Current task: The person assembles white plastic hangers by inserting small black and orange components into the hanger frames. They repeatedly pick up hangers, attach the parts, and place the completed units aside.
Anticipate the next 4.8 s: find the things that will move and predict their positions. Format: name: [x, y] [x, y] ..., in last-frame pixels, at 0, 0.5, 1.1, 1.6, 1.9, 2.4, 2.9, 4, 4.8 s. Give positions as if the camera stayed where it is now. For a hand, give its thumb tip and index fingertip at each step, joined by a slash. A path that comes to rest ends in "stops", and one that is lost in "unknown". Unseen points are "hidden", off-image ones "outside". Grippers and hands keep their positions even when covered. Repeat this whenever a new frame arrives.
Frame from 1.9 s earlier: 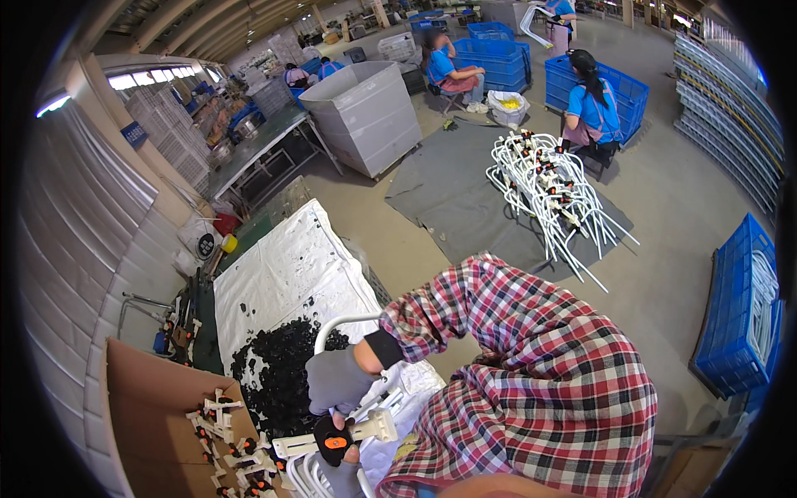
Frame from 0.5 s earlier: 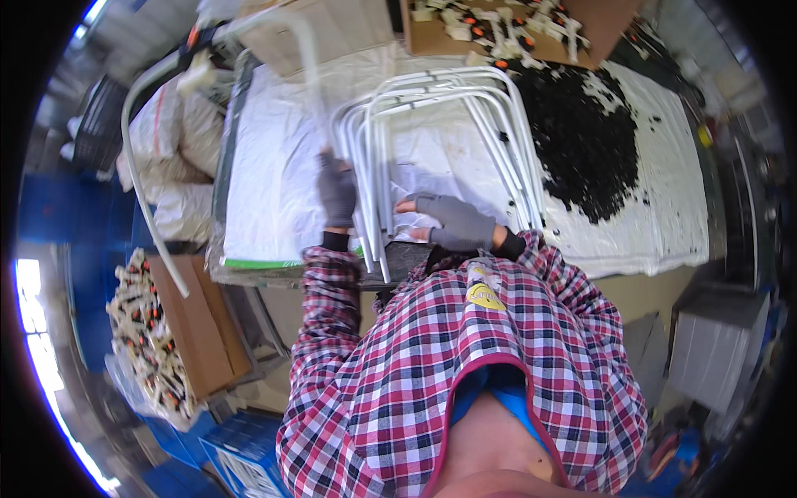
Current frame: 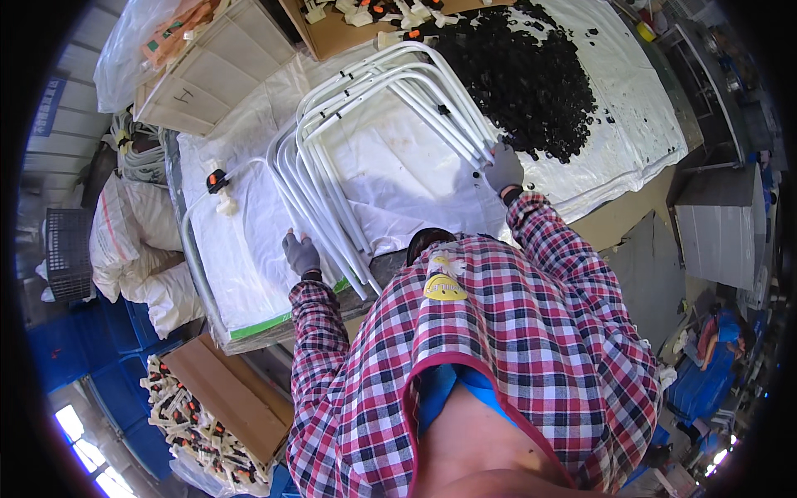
white U-shaped tube frame: [355, 92] [416, 45] [228, 170] [231, 171] [233, 164] [236, 165] [366, 88] [242, 182] [217, 199]
small black plastic clip: hidden hidden hidden [524, 150] [529, 149] [515, 139] [373, 85] hidden hidden
left hand: [301, 235]/[288, 229] [339, 126]/[311, 98] [240, 166]/[243, 171] [241, 171]/[240, 180] [245, 163]/[246, 167] [253, 166]/[252, 169] [369, 109]/[363, 86] [247, 188]/[250, 190] [225, 203]/[225, 200]
right hand: [487, 162]/[495, 149] [572, 177]/[561, 197] [545, 164]/[552, 160] [527, 155]/[528, 147] [522, 158]/[524, 145] [509, 140]/[504, 134] [375, 90]/[373, 76] [542, 153]/[533, 158] [513, 155]/[511, 155]

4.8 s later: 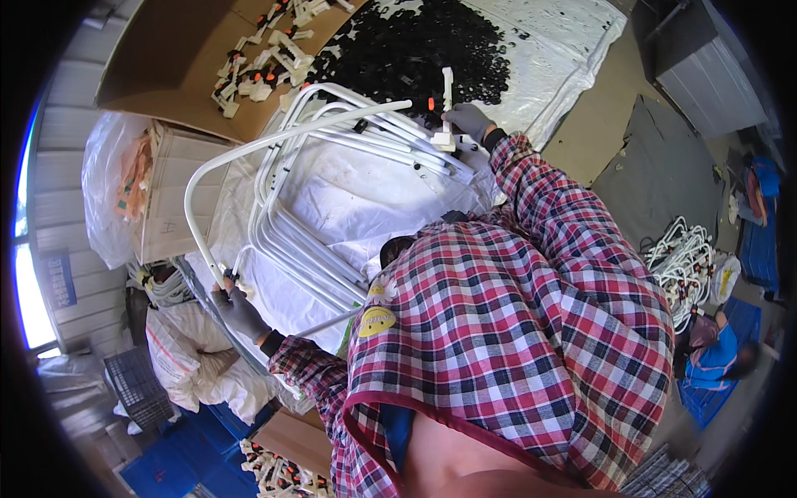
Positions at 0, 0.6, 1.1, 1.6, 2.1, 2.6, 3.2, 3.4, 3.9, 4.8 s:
white U-shaped tube frame: [222, 281] [217, 253] [224, 213] [265, 162] [270, 127] [221, 292] [213, 233] [214, 240] [284, 143] [321, 107]
cream clamp with black and orange hub: [440, 110] [443, 90] [386, 80] [312, 32] [260, 140] [218, 301] [209, 243] [210, 248] [268, 143] [308, 97]
small black plastic clip: hidden hidden hidden hidden hidden [445, 114] [460, 101] [457, 101] [295, 127] [334, 90]
left hand: [227, 282]/[227, 279] [222, 255]/[224, 251] [234, 217]/[218, 202] [272, 166]/[245, 137] [273, 156]/[265, 137] [230, 291]/[220, 286] [224, 238]/[209, 227] [224, 245]/[211, 232] [280, 167]/[283, 129] [318, 126]/[332, 89]
right hand: [441, 116]/[442, 116] [440, 107]/[435, 99] [387, 91]/[383, 65] [320, 41]/outside [336, 25]/[323, 13] [445, 121]/[445, 110] [451, 110]/[451, 96] [450, 113]/[447, 101] [311, 116]/[305, 102] [454, 147]/[463, 143]

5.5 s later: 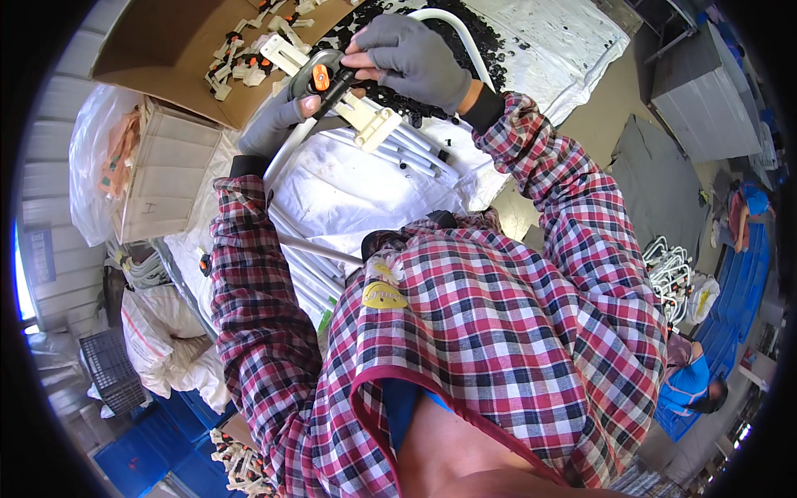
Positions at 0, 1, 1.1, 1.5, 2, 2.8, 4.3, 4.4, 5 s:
white U-shaped tube frame: [326, 100] [261, 95] [201, 133] [170, 315] [218, 288] stops
white U-shaped tube frame: hidden hidden hidden [268, 145] [281, 128] [229, 127] [189, 248] [191, 255] [270, 130]
cream clamp with black and orange hub: [321, 80] [266, 69] [223, 137] [170, 318] [215, 290] stops
small black plastic clip: hidden hidden hidden hidden hidden hidden [420, 104] [419, 105] [259, 103]
left hand: [318, 99]/[335, 69] [243, 229]/[213, 228] [219, 255]/[179, 271] [245, 293]/[234, 296] [281, 279]/[270, 278] [228, 138]/[224, 121] [193, 243]/[198, 250] [195, 247]/[199, 252] [278, 118]/[261, 98]
right hand: [361, 79]/[347, 61] [451, 105]/[459, 123] [400, 113]/[402, 124] [373, 196]/[369, 186] [428, 142]/[426, 124] [469, 95]/[464, 116] [419, 114]/[416, 101] [418, 116]/[414, 102] [275, 110]/[270, 101]

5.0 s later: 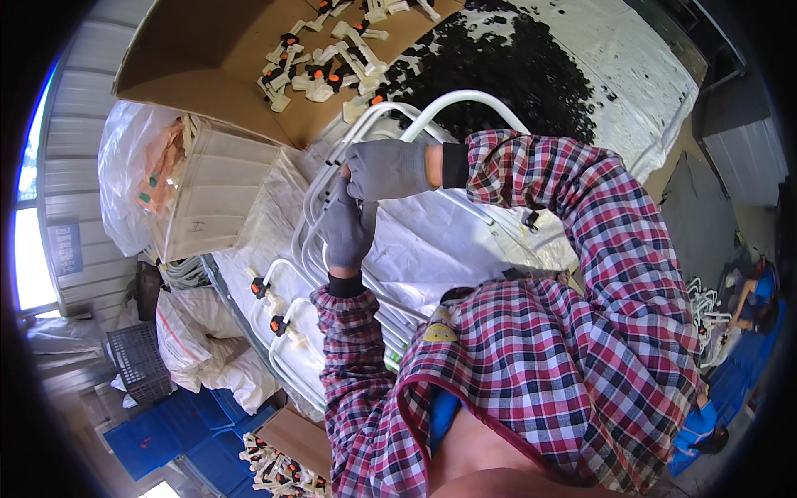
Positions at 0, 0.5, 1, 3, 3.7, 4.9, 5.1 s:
white U-shaped tube frame: [352, 193] [334, 287] [320, 281] [301, 315] [274, 282] [260, 256] [275, 232]
cream clamp with black and orange hub: hidden hidden hidden hidden [568, 200] [543, 184] [522, 171]
cream clamp with black and orange hub: [377, 100] [377, 100] [467, 35] [452, 98] stops
left hand: [369, 194]/[350, 170] [334, 291]/[323, 276] [320, 285]/[312, 273] [308, 312]/[300, 308] [292, 290]/[287, 281] [282, 266]/[266, 250] [302, 244]/[284, 222]
right hand: [364, 183]/[358, 173] [386, 45]/[379, 19] [482, 46]/[473, 22] [378, 87]/[383, 69] [586, 211]/[602, 213] [542, 193]/[531, 177] [516, 188]/[514, 163]

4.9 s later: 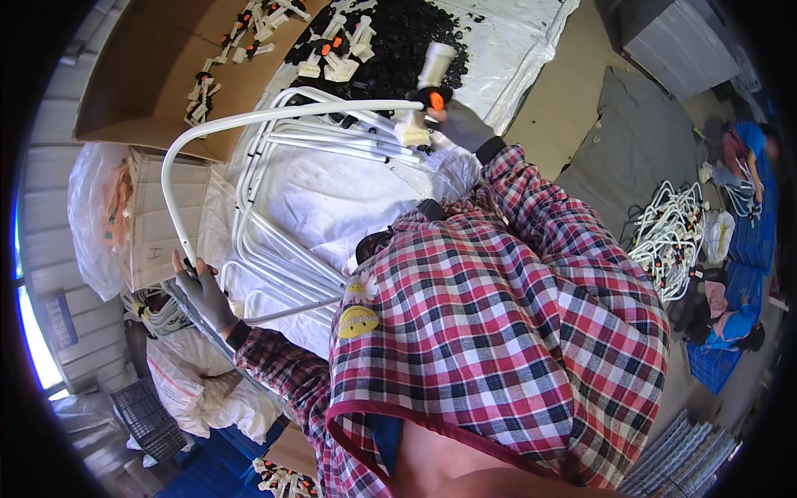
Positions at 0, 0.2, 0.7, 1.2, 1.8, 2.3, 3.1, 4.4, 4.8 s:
white U-shaped tube frame: [193, 261] [197, 234] [278, 123] [196, 269] [196, 252] [193, 277] [196, 260] [285, 138] [286, 136]
cream clamp with black and orange hub: [431, 100] [396, 91] [277, 126] [193, 279] [191, 262] [190, 288] [188, 268] [271, 128] [274, 124]
small black plastic clip: hidden hidden hidden [411, 71] [429, 108] [435, 114] [402, 126] [285, 124] [289, 116]
left hand: [199, 262]/[184, 252] [206, 234]/[189, 220] [285, 144]/[275, 136] [200, 273]/[194, 270] [199, 259]/[198, 256] [201, 289]/[186, 276] [201, 271]/[191, 257] [258, 175]/[274, 114] [261, 168]/[275, 116]
right hand: [430, 108]/[417, 97] [392, 110]/[387, 87] [309, 95]/[266, 75] [410, 81]/[411, 65] [435, 104]/[421, 101] [433, 131]/[412, 115] [401, 147]/[398, 134] [432, 128]/[433, 125] [302, 116]/[287, 101]

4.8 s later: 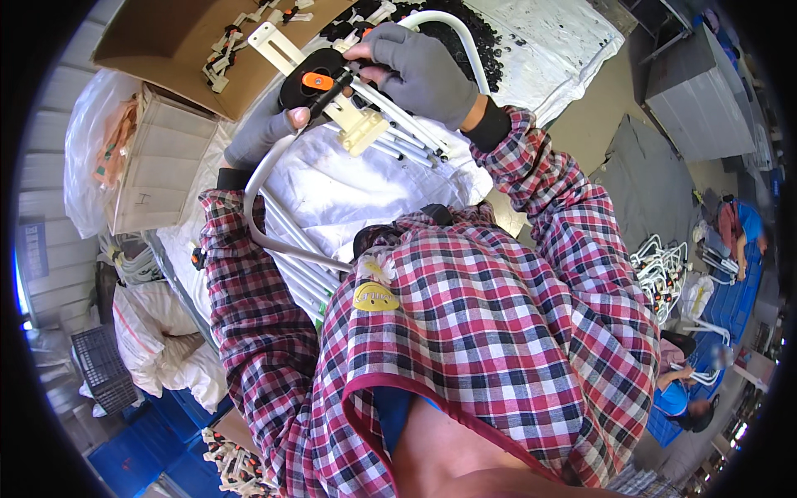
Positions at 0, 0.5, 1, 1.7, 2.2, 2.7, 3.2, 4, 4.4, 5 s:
white U-shaped tube frame: hidden hidden [218, 291] [218, 291] [218, 291] [188, 304] [184, 272] [184, 272] [184, 272] hidden
white U-shaped tube frame: [326, 97] [326, 98] [307, 83] [213, 296] [226, 314] [204, 330] [194, 281] [194, 281] [194, 281] hidden
white U-shaped tube frame: hidden hidden hidden [275, 120] [275, 120] [275, 120] [275, 120] [265, 108] [204, 115] [134, 226]
cream clamp with black and orange hub: hidden hidden [213, 293] [213, 293] [213, 293] [185, 307] [183, 267] [183, 267] [183, 267] hidden
cream clamp with black and orange hub: [316, 82] [315, 79] [305, 70] [207, 293] [222, 316] [201, 332] [191, 280] [191, 280] [191, 280] hidden
left hand: [309, 113]/[327, 71] [310, 114]/[320, 76] [270, 204]/[253, 182] [266, 272]/[269, 271] [308, 292]/[294, 300] [269, 306]/[267, 313] [276, 267]/[257, 265] [271, 243]/[256, 240] [255, 245]/[230, 247] [134, 210]/[108, 200]
right hand: [361, 78]/[351, 58] [349, 78]/[345, 55] [461, 111]/[463, 111] [367, 216]/[362, 203] [402, 204]/[403, 198] [401, 210]/[403, 205] [413, 209]/[418, 203] [405, 134]/[409, 117] [337, 113]/[352, 125] [412, 81]/[423, 117]

